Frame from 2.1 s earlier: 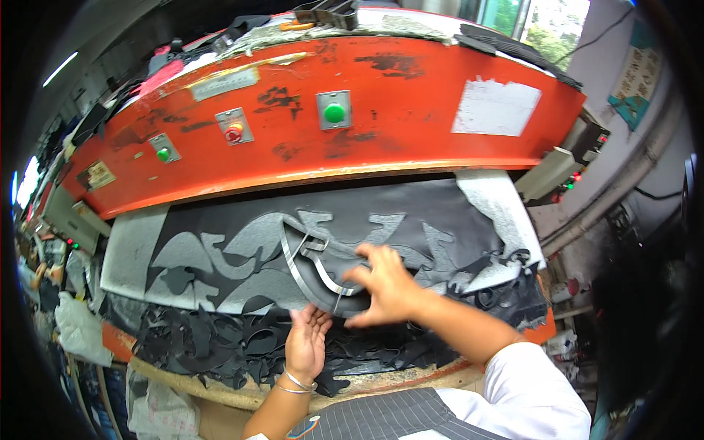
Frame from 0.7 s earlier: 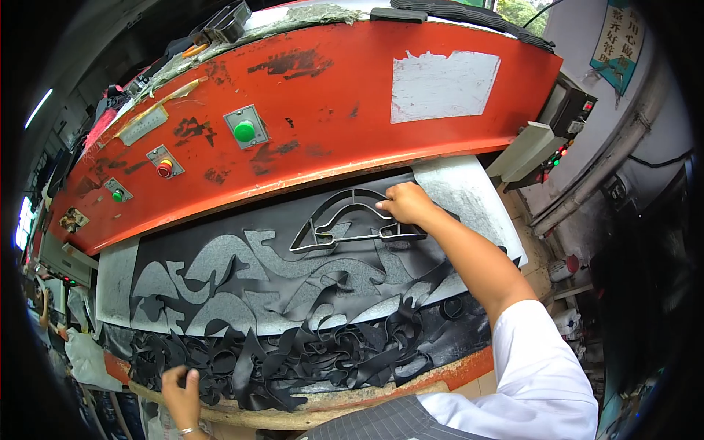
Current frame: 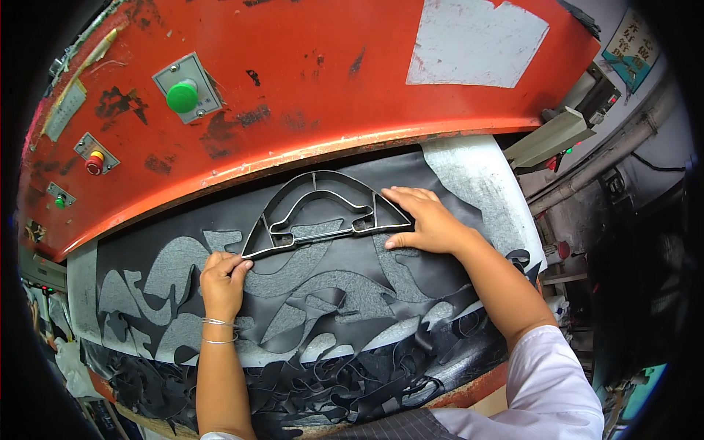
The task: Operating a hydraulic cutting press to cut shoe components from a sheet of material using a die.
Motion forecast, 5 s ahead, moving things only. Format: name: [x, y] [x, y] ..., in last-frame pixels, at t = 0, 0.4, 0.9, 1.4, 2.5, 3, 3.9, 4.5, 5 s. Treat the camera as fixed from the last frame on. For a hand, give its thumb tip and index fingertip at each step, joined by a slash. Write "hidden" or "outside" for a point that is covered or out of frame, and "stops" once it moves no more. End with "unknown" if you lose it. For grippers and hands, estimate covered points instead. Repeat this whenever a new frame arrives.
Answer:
left hand: [249, 265]/[244, 258] [250, 268]/[245, 262] [252, 273]/[246, 268] [243, 273]/[238, 269] [241, 271]/[237, 265] [252, 294]/[245, 279] [245, 297]/[241, 281] [260, 280]/[254, 263] [104, 257]/[84, 250]
right hand: [387, 241]/[388, 191] [388, 226]/[388, 187] [390, 231]/[389, 190] [385, 233]/[385, 193] [385, 233]/[385, 191] [392, 238]/[393, 197] [390, 242]/[387, 200] [390, 226]/[390, 188] [269, 225]/[280, 170]

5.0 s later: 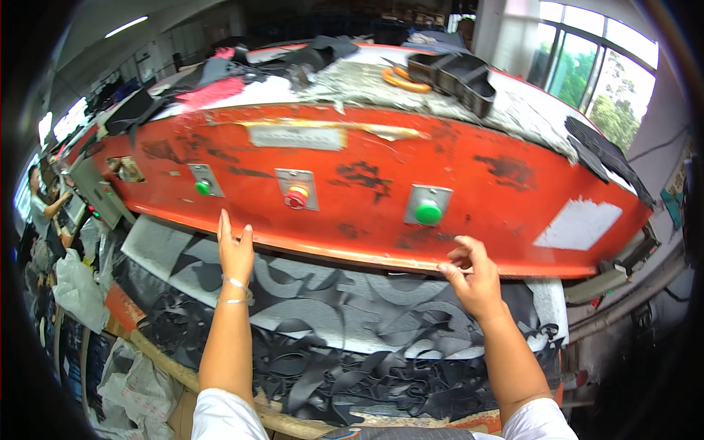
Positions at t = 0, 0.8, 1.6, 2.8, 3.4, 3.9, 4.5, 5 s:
arched metal cutting die: hidden hidden [442, 268] [426, 400] [431, 397] [518, 304] [495, 287] [500, 294]
left hand: [251, 228]/[227, 209] [383, 406]/[382, 395] [372, 438]/[362, 435] [399, 421]/[416, 412] [409, 408]/[437, 405] [349, 422]/[309, 409] [353, 438]/[318, 423] [383, 413]/[366, 401]
right hand: [442, 267]/[460, 241] [421, 413]/[420, 393] [472, 292]/[480, 263] [421, 437]/[440, 412] outside/[432, 416] [503, 349]/[502, 314] [473, 319]/[475, 290] [518, 333]/[528, 306]

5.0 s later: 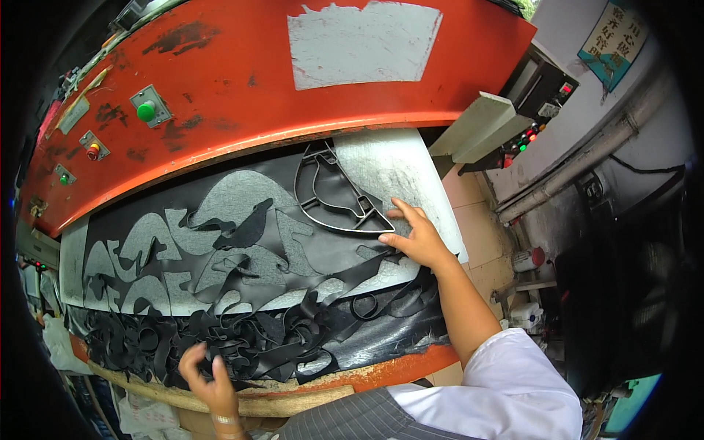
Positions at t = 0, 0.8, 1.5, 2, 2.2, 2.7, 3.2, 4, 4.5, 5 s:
arched metal cutting die: [337, 194] [336, 196] [338, 199] [339, 200] [341, 199] [338, 202] [342, 206] [337, 221] stops
left hand: [219, 361]/[197, 348] [295, 239]/[294, 231] [306, 247]/[306, 238] [286, 252]/[287, 247] [277, 249]/[278, 245] [291, 240]/[290, 236] [300, 238]/[299, 229] [124, 258]/[118, 245] [55, 284]/[49, 272] [274, 399]/[270, 386]
right hand: [380, 240]/[390, 201] [392, 245]/[390, 225] [407, 255]/[405, 231] [387, 264]/[390, 233] [385, 262]/[388, 229] [388, 255]/[386, 231] [399, 250]/[397, 227] [341, 250]/[347, 222] [116, 239]/[123, 220] [299, 392]/[287, 371]

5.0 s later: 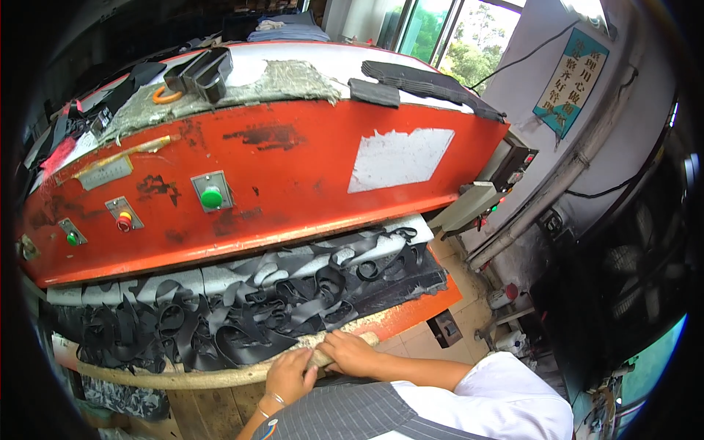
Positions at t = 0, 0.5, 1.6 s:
arched metal cutting die: [362, 232] [362, 232] [354, 325]
left hand: [312, 368]/[310, 356] [320, 366]/[312, 369] [350, 358]/[338, 330]
right hand: [329, 368]/[319, 349] [344, 335]/[339, 321] [378, 353]/[373, 340]

